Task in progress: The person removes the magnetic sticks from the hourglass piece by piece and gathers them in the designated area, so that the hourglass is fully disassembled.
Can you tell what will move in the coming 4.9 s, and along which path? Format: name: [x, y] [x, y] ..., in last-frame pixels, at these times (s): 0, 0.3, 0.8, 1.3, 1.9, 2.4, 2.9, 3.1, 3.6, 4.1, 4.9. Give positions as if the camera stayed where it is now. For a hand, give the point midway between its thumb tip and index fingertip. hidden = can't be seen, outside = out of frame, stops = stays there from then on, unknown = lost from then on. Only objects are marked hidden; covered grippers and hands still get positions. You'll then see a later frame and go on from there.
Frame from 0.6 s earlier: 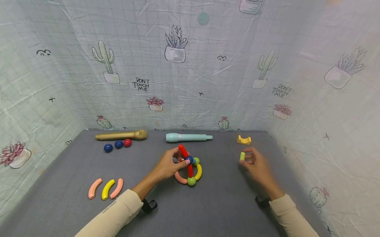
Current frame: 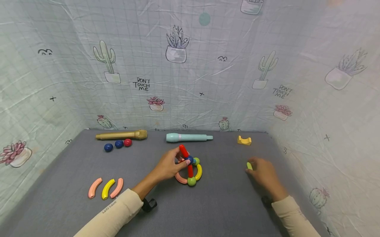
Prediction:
short red magnetic stick: [184, 151] [184, 151] [184, 151] [187, 149] [193, 150] [206, 150] [235, 159] [240, 162] [242, 166] stops
right hand: [247, 167] [244, 160] [213, 150] [184, 148] [191, 146] [206, 147] [234, 156] [239, 160] [239, 158] [206, 157] [187, 163]

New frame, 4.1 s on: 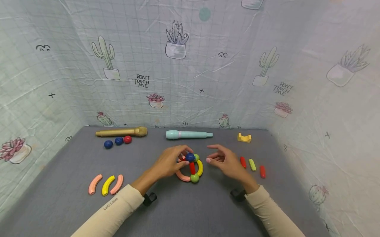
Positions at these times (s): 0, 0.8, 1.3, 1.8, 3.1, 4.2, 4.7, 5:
dark blue magnetic ball: [190, 157] [190, 158] [189, 157] [188, 156] [135, 140] stops
short red magnetic stick: [192, 168] [193, 170] [194, 169] [194, 170] [194, 168] [193, 166] [193, 167] [199, 161]
left hand: [189, 159] [190, 159] [189, 159] [188, 157] [136, 140] [178, 164] stops
right hand: [206, 154] [187, 160] [187, 160] [188, 161] [187, 161] [193, 164] [190, 171] [197, 165]

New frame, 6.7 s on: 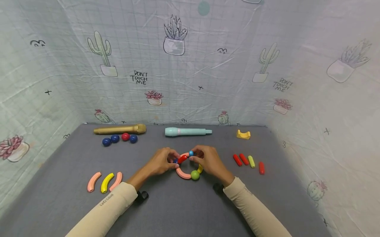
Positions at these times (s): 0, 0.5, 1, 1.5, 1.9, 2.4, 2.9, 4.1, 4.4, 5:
short light-blue magnetic stick: [191, 153] [209, 149] [232, 159] stops
short red magnetic stick: [182, 159] [182, 159] [182, 159] [182, 159] [183, 158] [200, 156] [230, 159] stops
dark blue magnetic ball: [176, 161] [176, 162] [175, 162] [176, 161] [175, 162] [177, 163] [177, 162] [176, 157] [176, 153] [176, 153]
left hand: [178, 163] [178, 164] [178, 163] [178, 163] [178, 164] [179, 164] [179, 164] [178, 158] [178, 154] [187, 182]
right hand: [188, 158] [207, 152] [229, 156] [187, 158] [181, 159] [200, 154] [226, 157] [180, 179] [183, 180] [195, 178]

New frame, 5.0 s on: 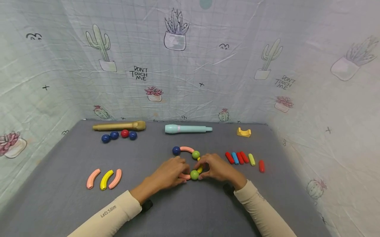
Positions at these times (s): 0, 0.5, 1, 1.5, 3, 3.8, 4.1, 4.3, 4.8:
curved pink magnetic stick: [185, 176] [167, 171] [130, 172] hidden [119, 181] stops
green magnetic ball: [194, 174] [189, 174] [190, 174] [183, 174] [122, 142] stops
curved yellow magnetic stick: [200, 167] [198, 169] [199, 166] [194, 171] [181, 173] [177, 174] [177, 173] [177, 173] [154, 172]
green magnetic ball: [196, 155] [197, 155] [196, 155] [198, 160] [192, 168] [190, 169] [187, 170] stops
curved pink magnetic stick: [187, 149] [190, 147] [189, 148] [192, 149] [197, 154] [195, 166] [194, 167] [194, 167] [196, 164]
dark blue magnetic ball: [176, 151] [179, 147] [179, 148] [183, 147] [194, 150] [194, 151] stops
left hand: [187, 180] [169, 171] [134, 172] [150, 171] [124, 143] [163, 162] [178, 176] [179, 175] [159, 175]
right hand: [195, 176] [191, 173] [194, 166] [193, 168] [191, 170] [191, 170] [188, 171] [188, 171] [192, 162]

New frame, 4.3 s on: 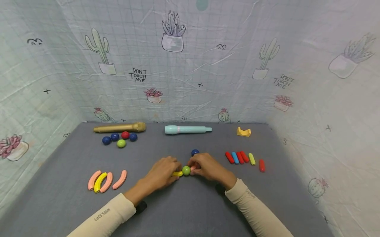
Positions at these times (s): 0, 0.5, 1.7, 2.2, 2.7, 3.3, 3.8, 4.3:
curved yellow magnetic stick: [177, 174] [154, 173] [125, 183] stops
green magnetic ball: [186, 170] [186, 171] [177, 172] [165, 163] [144, 136] stops
curved pink magnetic stick: [194, 167] [195, 165] [189, 171] [183, 171] [181, 171] [179, 173] [180, 174] [163, 178]
dark blue magnetic ball: [195, 153] [194, 153] [195, 161] [194, 164] [193, 166] [190, 166] [187, 167] [187, 168]
left hand: [178, 176] [159, 175] [180, 174] [168, 165] [145, 138] [160, 146] [179, 176] [167, 179]
right hand: [187, 171] [192, 162] [189, 166] [188, 168] [187, 170] [186, 169] stops

